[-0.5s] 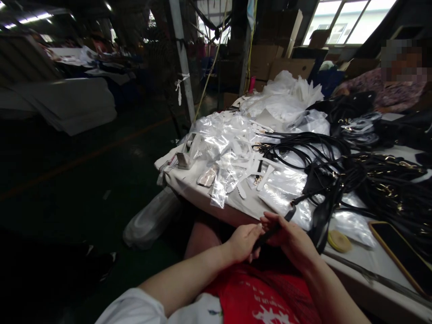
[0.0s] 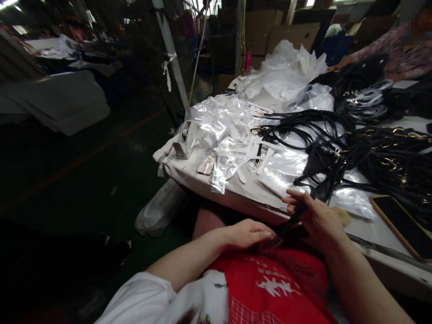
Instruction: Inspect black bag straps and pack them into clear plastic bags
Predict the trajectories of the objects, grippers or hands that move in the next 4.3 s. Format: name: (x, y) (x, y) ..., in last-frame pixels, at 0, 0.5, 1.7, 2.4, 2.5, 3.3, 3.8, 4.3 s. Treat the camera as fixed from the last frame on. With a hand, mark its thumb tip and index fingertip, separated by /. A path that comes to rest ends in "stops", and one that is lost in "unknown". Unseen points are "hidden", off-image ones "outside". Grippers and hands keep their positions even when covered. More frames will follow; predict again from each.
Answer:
black strap with gold clasps: (287, 227) (273, 214) (288, 203) (339, 168) (343, 166) (332, 175) stops
long clear plastic bag: (273, 242) (260, 214) (277, 211) (320, 180) (325, 177) (320, 189) (323, 187) (318, 180)
left hand: (274, 236)/(278, 245) (260, 209)/(263, 220) (277, 204)/(272, 219) (334, 158)/(329, 178) (342, 152)/(335, 175) (343, 154)/(331, 187) (347, 153)/(336, 180) (366, 209)/(331, 182)
right hand: (304, 192)/(289, 192) (279, 204)/(264, 202) (309, 180)/(297, 181) outside/(372, 113) outside/(364, 114) (351, 134)/(325, 137) (341, 150)/(313, 141) (372, 136)/(329, 137)

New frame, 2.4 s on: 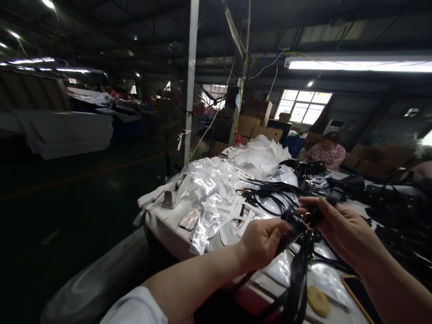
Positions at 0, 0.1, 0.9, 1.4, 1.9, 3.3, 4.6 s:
black strap with gold clasps: (292, 236) (293, 234) (288, 241) (290, 238) (288, 240) (275, 243) (283, 268)
long clear plastic bag: (282, 245) (284, 242) (281, 252) (283, 250) (280, 244) (269, 254) (268, 267)
left hand: (287, 228)/(290, 245) (289, 224)/(292, 242) (288, 226)/(290, 253) (289, 225)/(292, 247) (306, 270)/(291, 248) (288, 262)/(282, 273) (271, 273)/(272, 274)
right hand: (320, 199)/(303, 201) (316, 200)/(298, 201) (293, 212)/(283, 210) (290, 222)/(276, 212) (301, 216)/(283, 212) (291, 247)/(278, 242) (309, 271)/(298, 267)

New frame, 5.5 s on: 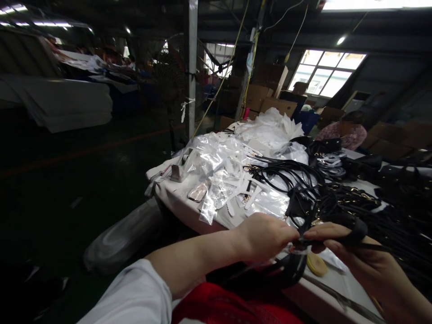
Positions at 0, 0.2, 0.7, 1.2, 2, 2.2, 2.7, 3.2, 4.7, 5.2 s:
black strap with gold clasps: (307, 241) (308, 235) (304, 217) (310, 208) (317, 191) (311, 186) (327, 162) (314, 171) hidden (215, 273)
long clear plastic bag: (292, 247) (291, 239) (298, 224) (294, 218) (304, 209) (300, 203) (275, 213) (280, 204) hidden (215, 273)
left hand: (292, 245)/(294, 242) (296, 230)/(301, 227) (305, 228)/(301, 236) (298, 207)/(307, 214) (322, 194)/(315, 215) (320, 183)/(316, 204) (348, 151)/(338, 183) (366, 124)/(355, 157) unknown
right hand: (324, 243)/(312, 237) (317, 237)/(306, 228) (322, 207)/(307, 200) (339, 175)/(314, 171) (347, 155)/(315, 154) (332, 165)/(300, 163) (369, 130)/(336, 123) (414, 86)/(337, 110) unknown

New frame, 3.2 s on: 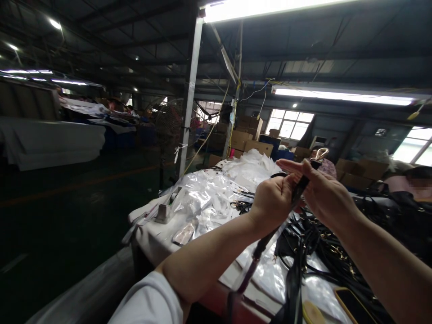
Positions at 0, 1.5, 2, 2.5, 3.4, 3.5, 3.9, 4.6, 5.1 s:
black strap with gold clasps: (289, 205) hidden outside (240, 285) (258, 198) stops
long clear plastic bag: (267, 241) hidden outside (240, 285) (258, 198) stops

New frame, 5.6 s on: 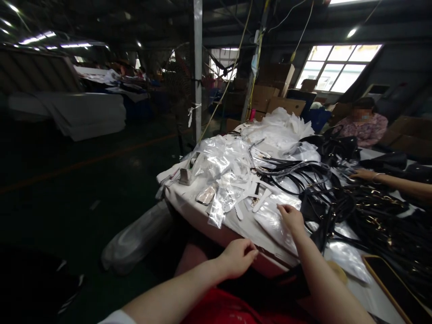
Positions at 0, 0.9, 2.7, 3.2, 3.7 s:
long clear plastic bag: (273, 216) (267, 259) (266, 268) (269, 262) (266, 268)
left hand: (259, 254)/(257, 257) (256, 270)/(255, 268) (269, 278)/(264, 291) unknown
right hand: (278, 204)/(279, 207) (301, 209)/(293, 211) (268, 265)/(265, 264) (267, 260)/(268, 265) (265, 271)/(264, 257)

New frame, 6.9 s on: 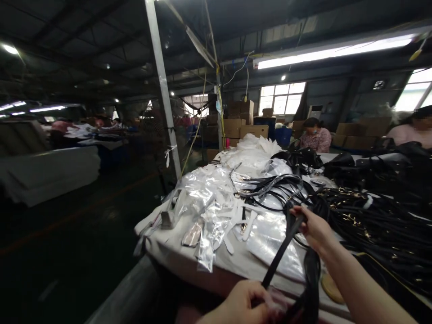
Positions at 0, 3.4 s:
long clear plastic bag: (275, 302) (264, 314)
black strap with gold clasps: (282, 250) (306, 271)
left hand: (282, 309)/(274, 318) (264, 295)/(277, 303)
right hand: (289, 209)/(282, 222) (313, 229)/(304, 230)

